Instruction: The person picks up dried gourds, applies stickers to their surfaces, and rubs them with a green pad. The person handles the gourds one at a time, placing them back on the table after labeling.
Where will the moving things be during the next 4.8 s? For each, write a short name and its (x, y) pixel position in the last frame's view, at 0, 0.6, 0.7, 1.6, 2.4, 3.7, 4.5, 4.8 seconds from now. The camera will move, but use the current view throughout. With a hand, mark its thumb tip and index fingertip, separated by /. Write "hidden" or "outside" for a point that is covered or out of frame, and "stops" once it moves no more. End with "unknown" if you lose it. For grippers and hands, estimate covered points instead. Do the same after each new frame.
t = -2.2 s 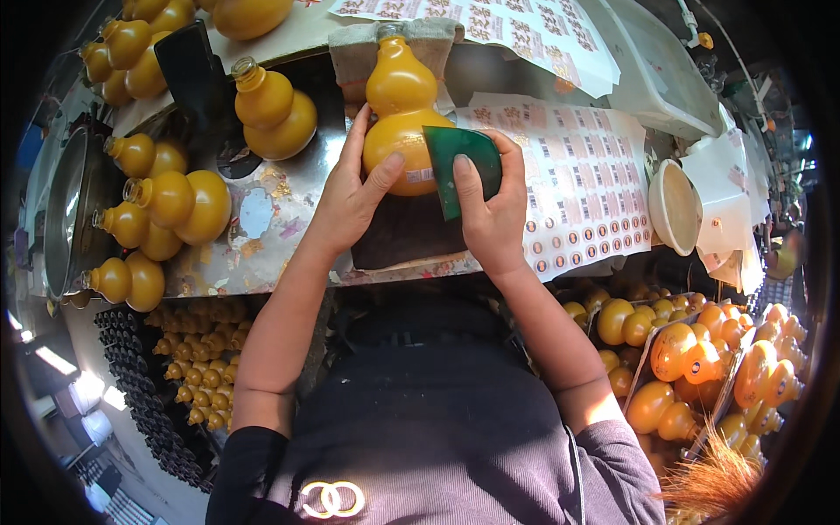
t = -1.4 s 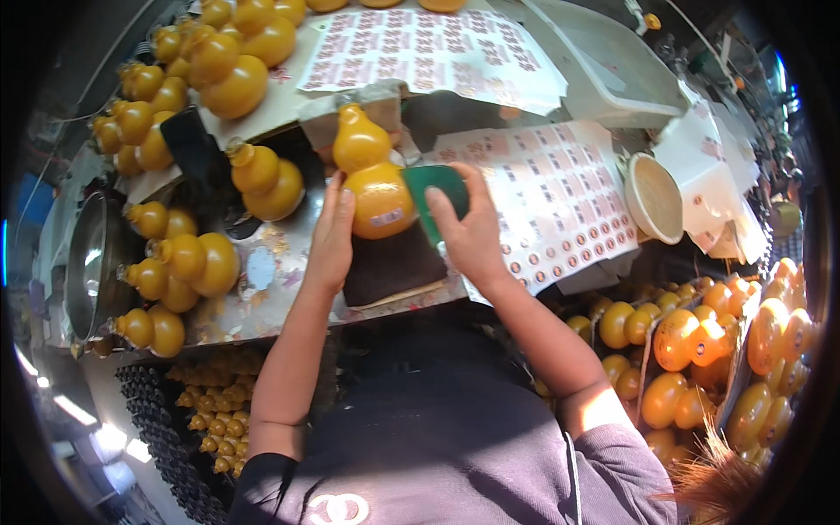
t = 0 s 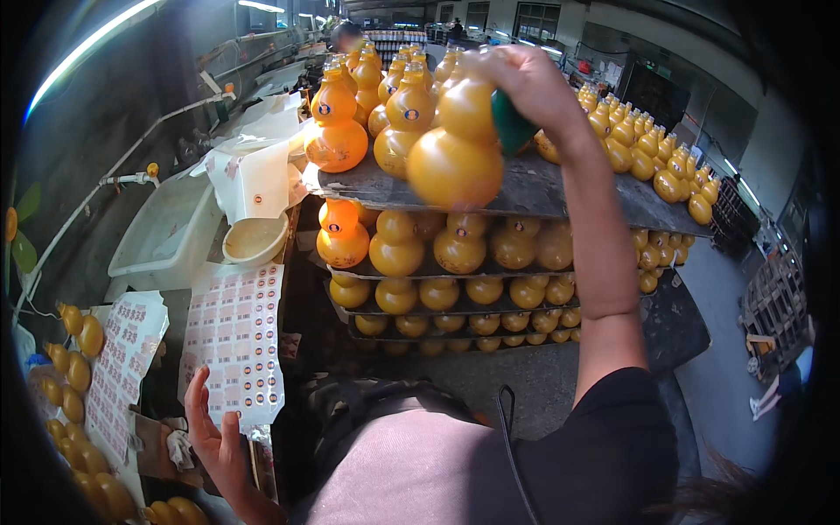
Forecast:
yellow gourd-shaped bottle: (182, 521) (182, 521) (182, 521) outside hidden hidden (190, 470) (197, 468)
green scraper pad: (511, 122) (426, 204) (409, 221) (231, 428) (243, 435) (234, 450) (230, 453) (209, 406)
left hand: (229, 412)/(200, 375) (257, 418)/(225, 387) (244, 440)/(211, 416) unknown

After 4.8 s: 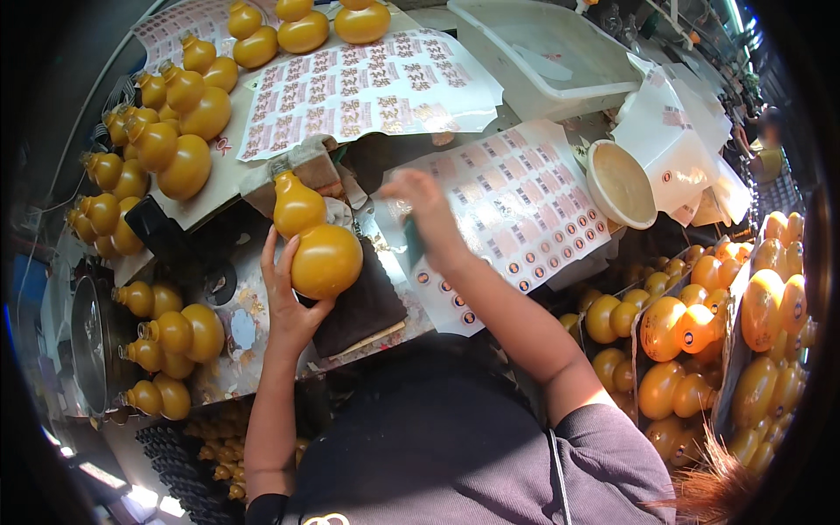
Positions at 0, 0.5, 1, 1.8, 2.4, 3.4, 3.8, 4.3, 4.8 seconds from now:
green scraper pad: (413, 239) (467, 184) (454, 248) (393, 271) (405, 295) (402, 294) (402, 296) stops
gold lettering sticker: hidden (452, 138) (388, 219) (314, 255) (322, 260) (321, 256) stops
left hand: (329, 291)/(298, 236) (340, 288)/(293, 235) (343, 285)/(283, 234) (326, 295)/(282, 232) (297, 268)/(284, 236) (308, 276)/(293, 240) stops
right hand: (396, 181)/(393, 176) (464, 143)/(464, 141) (390, 224)/(365, 200) (314, 235)/(335, 193) (337, 257)/(343, 244) (345, 250)/(345, 234) (349, 253)/(347, 235) (343, 262)/(351, 235) (347, 261)/(352, 234)

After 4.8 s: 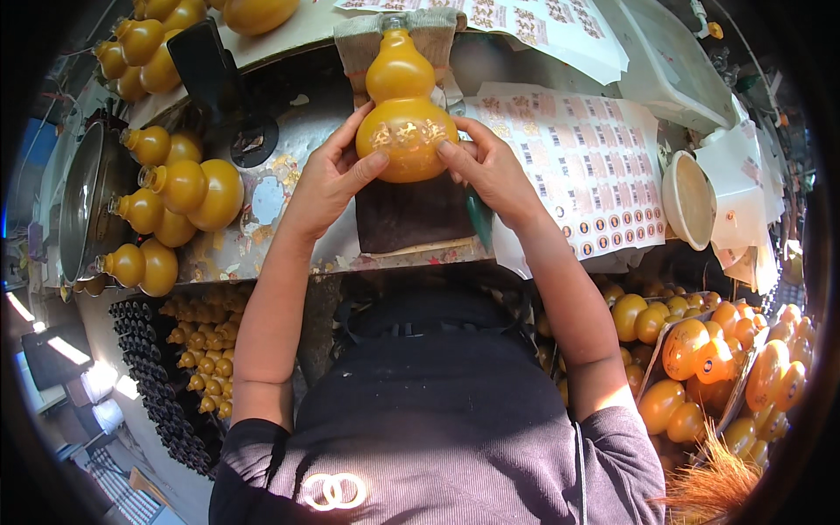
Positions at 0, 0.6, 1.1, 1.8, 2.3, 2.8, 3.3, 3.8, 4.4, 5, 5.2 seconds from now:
green scraper pad: (479, 217) (480, 172) (464, 186) (488, 181) (486, 185) (489, 183) (485, 190) (485, 195) (484, 189) (486, 204) (488, 204)
left hand: (389, 155)/(372, 106) (389, 153)/(369, 103) (392, 156)/(375, 110) (389, 131)/(378, 105) (375, 130)/(377, 107) (394, 119)/(384, 100) (363, 117)/(375, 101) (366, 121)/(378, 106) (355, 119)/(373, 102) (392, 163)/(371, 107) (389, 166)/(371, 107)
right hand: (437, 149)/(440, 127) (491, 148)/(481, 136) (464, 177)/(483, 167) (436, 118)/(435, 132) (452, 118)/(435, 135) (430, 119)/(426, 131) (448, 111)/(436, 127) (448, 118)/(432, 124) (450, 118)/(433, 127) (436, 153)/(436, 112) (439, 153)/(436, 113)

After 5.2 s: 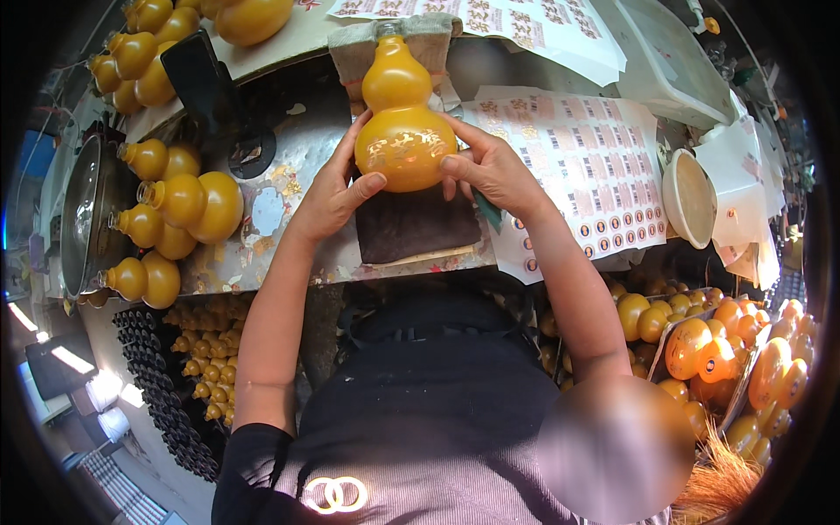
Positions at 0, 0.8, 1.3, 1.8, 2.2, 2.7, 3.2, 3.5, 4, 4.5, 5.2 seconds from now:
green scraper pad: (488, 210) (496, 193) (424, 187) (477, 179) (434, 199) (440, 224) (481, 180) (479, 177) (454, 155) (482, 154) (439, 118)
left hand: (388, 176)/(368, 114) (364, 151)/(368, 112) (384, 152)/(371, 111) (382, 150)/(372, 115) (369, 136)/(383, 114) (376, 134)/(365, 103) (389, 129)/(382, 103) (373, 127)/(380, 106) (376, 130)/(365, 99) (362, 124)/(374, 110) (362, 126)/(381, 112)
right hand: (438, 161)/(434, 119) (475, 149)/(463, 135) (424, 197)/(437, 160) (471, 178)/(489, 156) (434, 211)/(423, 186) (437, 225)/(433, 207) (430, 120)/(433, 130) (432, 118)/(429, 128) (458, 145)/(472, 123) (481, 145)/(499, 131) (435, 127)/(432, 94)

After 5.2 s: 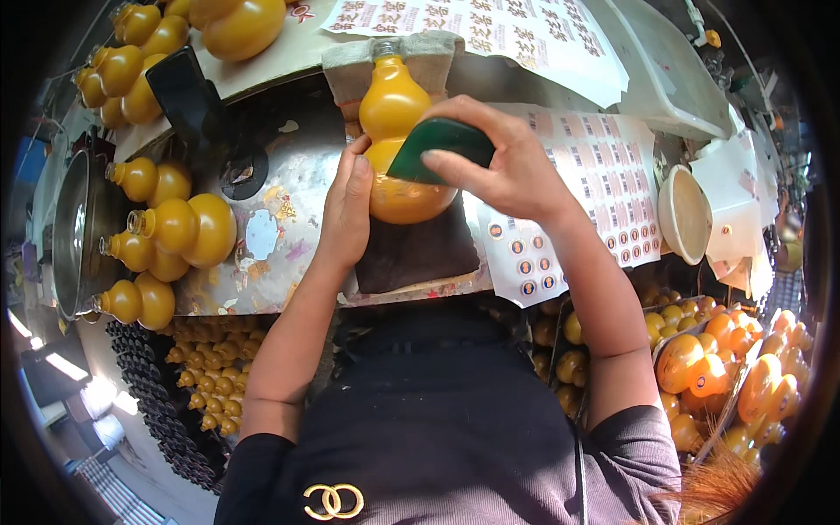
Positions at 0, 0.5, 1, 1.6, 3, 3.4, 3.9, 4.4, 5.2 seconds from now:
green scraper pad: (440, 151) (459, 138) (482, 154) (468, 199) (439, 184) (461, 160) (513, 195) (597, 278) (554, 197)
gold lettering sticker: (408, 184) (414, 176) (409, 175) (405, 174) (389, 177) (406, 176) (396, 167) (400, 167) (396, 173)
left hand: (358, 155)/(377, 136) (359, 153)/(383, 136) (352, 152)/(380, 136) (405, 217)/(371, 128) (409, 222)/(357, 132) (401, 224)/(361, 153) (392, 212)/(341, 133) (403, 214)/(353, 135) (403, 213)/(355, 142)
right hand: (435, 161)/(432, 124) (451, 142)/(462, 112) (480, 153)/(496, 133) (452, 205)/(479, 180) (430, 196)/(446, 163) (462, 156)/(471, 148) (544, 193)/(520, 180) (601, 226)/(586, 227) (532, 143)/(519, 140)

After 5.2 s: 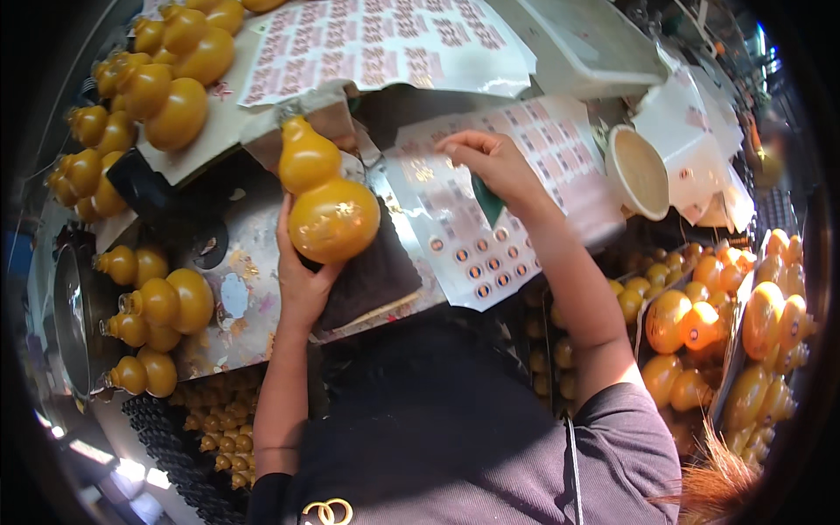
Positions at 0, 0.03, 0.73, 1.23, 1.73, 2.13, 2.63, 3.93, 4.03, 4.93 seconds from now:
green scraper pad: (487, 198) (495, 216) (508, 340) (544, 309) (378, 124) (414, 191) (401, 200) (393, 192) (393, 199) (394, 199)
small round logo sticker: (483, 290) (483, 290) (482, 292) (504, 256) (318, 164) stops
left hand: (348, 249)/(291, 195) (346, 249)/(290, 196) (348, 246)/(297, 190) (280, 211)/(269, 174) (294, 160)/(292, 142) (303, 162)/(297, 145) (308, 162)/(298, 145) (293, 152)/(304, 149) (290, 156)/(300, 149) (304, 157)/(307, 147)
right hand: (452, 154)/(441, 154) (455, 168)/(445, 168) (492, 292)/(499, 311) (509, 257)/(512, 261) (317, 163)/(318, 145) (334, 147)/(359, 143) (330, 145)/(341, 151) (333, 134)/(346, 163) (326, 141)/(343, 166) (324, 150)/(333, 164)

